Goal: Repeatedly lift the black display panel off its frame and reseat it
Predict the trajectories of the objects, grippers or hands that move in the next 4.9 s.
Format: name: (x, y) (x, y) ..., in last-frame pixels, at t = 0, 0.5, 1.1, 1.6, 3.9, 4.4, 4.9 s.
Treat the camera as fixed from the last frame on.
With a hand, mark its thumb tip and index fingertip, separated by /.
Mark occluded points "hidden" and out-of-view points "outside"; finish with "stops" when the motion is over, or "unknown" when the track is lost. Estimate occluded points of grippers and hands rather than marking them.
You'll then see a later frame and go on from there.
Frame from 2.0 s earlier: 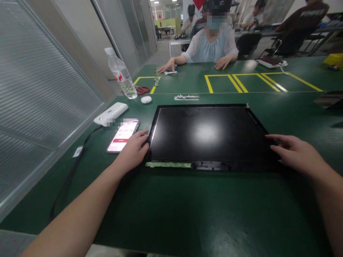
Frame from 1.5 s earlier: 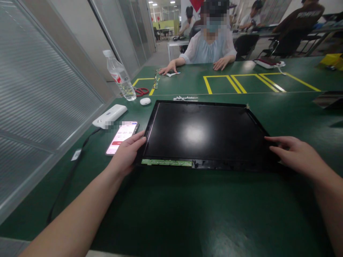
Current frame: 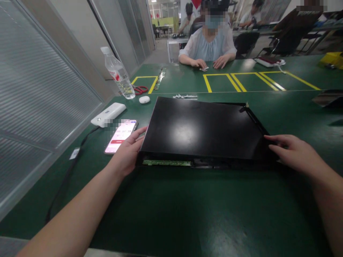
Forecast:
black display panel: (204, 128) (204, 128) (203, 128) (204, 126) hidden hidden (331, 118)
left hand: (153, 139)/(150, 128) (152, 139)/(151, 129) (152, 141)/(151, 129) (147, 138)/(151, 126) (166, 166)/(171, 146) stops

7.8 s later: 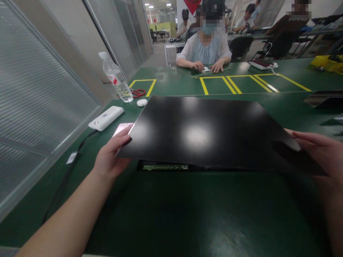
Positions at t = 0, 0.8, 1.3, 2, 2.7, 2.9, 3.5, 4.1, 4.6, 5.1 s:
black display panel: (210, 131) (195, 127) (198, 130) (201, 132) stops
left hand: (133, 135)/(141, 125) (134, 134)/(140, 122) (142, 138)/(145, 126) (148, 141)/(151, 131) (148, 141)/(150, 130) (147, 140)/(151, 131) (150, 143)/(151, 131) stops
right hand: (289, 134)/(274, 132) (287, 127)/(268, 126) unknown

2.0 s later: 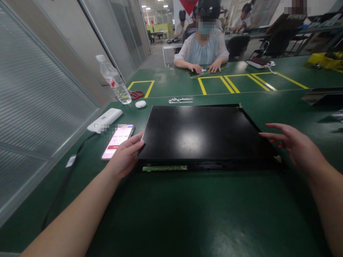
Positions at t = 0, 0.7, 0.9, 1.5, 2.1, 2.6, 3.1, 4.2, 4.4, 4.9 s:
left hand: (147, 143)/(150, 132) (148, 142)/(150, 132) (146, 141)/(150, 132) (150, 145)/(150, 132) (150, 145)/(151, 132) (151, 146)/(151, 132) (151, 146)/(150, 132) (151, 144)/(150, 131) (151, 144)/(150, 133) (153, 148)/(152, 137)
right hand: (280, 125)/(265, 127) (271, 130)/(261, 130) (272, 130)/(262, 130) (270, 131)/(260, 131) (271, 131)/(261, 132) (267, 132)/(260, 134) (268, 133)/(261, 135) (267, 133)/(261, 136) (268, 133)/(261, 136) (270, 133)/(262, 135)

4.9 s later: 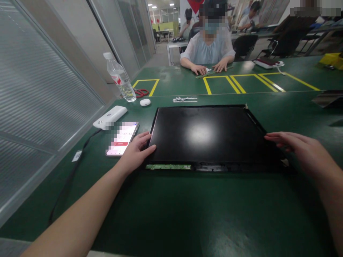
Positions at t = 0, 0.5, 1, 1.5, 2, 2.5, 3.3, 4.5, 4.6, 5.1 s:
left hand: (156, 146)/(155, 135) (156, 147)/(154, 136) (156, 147)/(155, 137) (156, 147)/(155, 137) (155, 145)/(154, 135) (151, 145)/(153, 141) (149, 139)/(150, 129) (154, 143)/(155, 132) stops
right hand: (278, 134)/(268, 137) (278, 134)/(267, 137) (276, 136)/(268, 138) (273, 135)/(267, 139) (272, 137)/(269, 139) (271, 141)/(270, 139) (270, 143)/(269, 141) stops

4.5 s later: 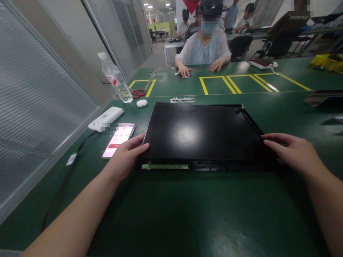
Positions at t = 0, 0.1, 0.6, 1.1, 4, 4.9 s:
black display panel: (201, 131) (202, 131) (201, 130) (204, 124) (312, 122) (313, 119)
left hand: (152, 144)/(152, 133) (152, 145)/(152, 134) (151, 143)/(151, 134) (150, 144)/(149, 128) (157, 149)/(158, 146) (158, 149)/(158, 147)
right hand: (264, 142)/(263, 140) (264, 142)/(263, 140) (264, 142)/(263, 139) (267, 137)/(266, 134) (315, 147)/(325, 141) unknown

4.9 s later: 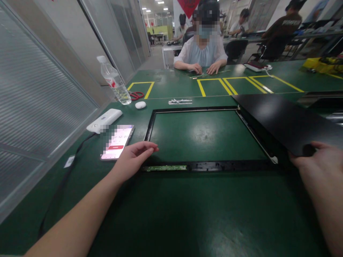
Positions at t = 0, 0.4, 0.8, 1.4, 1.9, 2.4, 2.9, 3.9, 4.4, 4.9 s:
black display panel: (305, 119) (306, 118) (277, 111) (218, 131) (191, 125) (191, 128) (194, 131) (199, 134) stops
left hand: (156, 149)/(157, 148) (156, 149)/(156, 147) (147, 141)/(148, 138) (140, 142)/(146, 133) (126, 134)/(128, 124) (136, 136)/(132, 128) (143, 140)/(138, 132) (150, 141)/(144, 136) (146, 141)/(147, 134) (148, 143)/(148, 133)

